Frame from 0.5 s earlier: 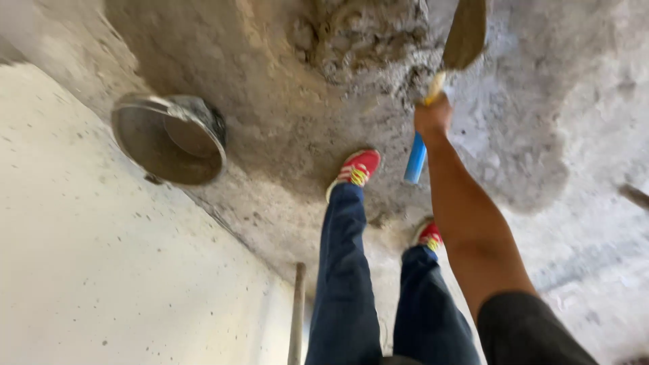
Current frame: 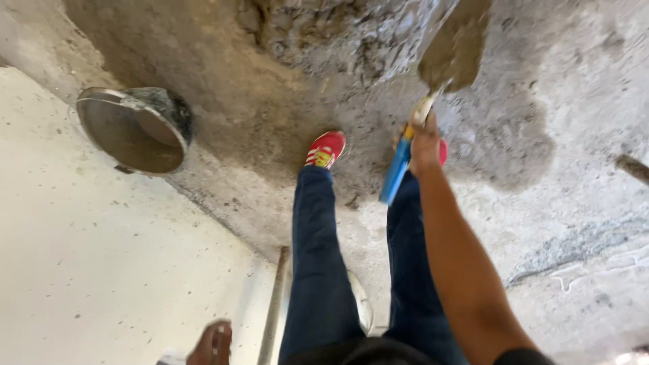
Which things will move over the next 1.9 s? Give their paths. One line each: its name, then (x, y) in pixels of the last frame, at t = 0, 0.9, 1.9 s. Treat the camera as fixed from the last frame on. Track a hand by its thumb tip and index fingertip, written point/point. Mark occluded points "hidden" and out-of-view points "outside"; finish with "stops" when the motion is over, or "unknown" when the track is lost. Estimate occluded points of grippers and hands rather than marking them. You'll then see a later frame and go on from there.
trowel with blue handle: (426, 104) (373, 104) (342, 51)
left hand: (236, 314)/(234, 311) (329, 183)/(322, 173) (340, 184)/(334, 176)
right hand: (416, 113)/(416, 115) (372, 108)/(367, 114) (336, 75)/(351, 57)

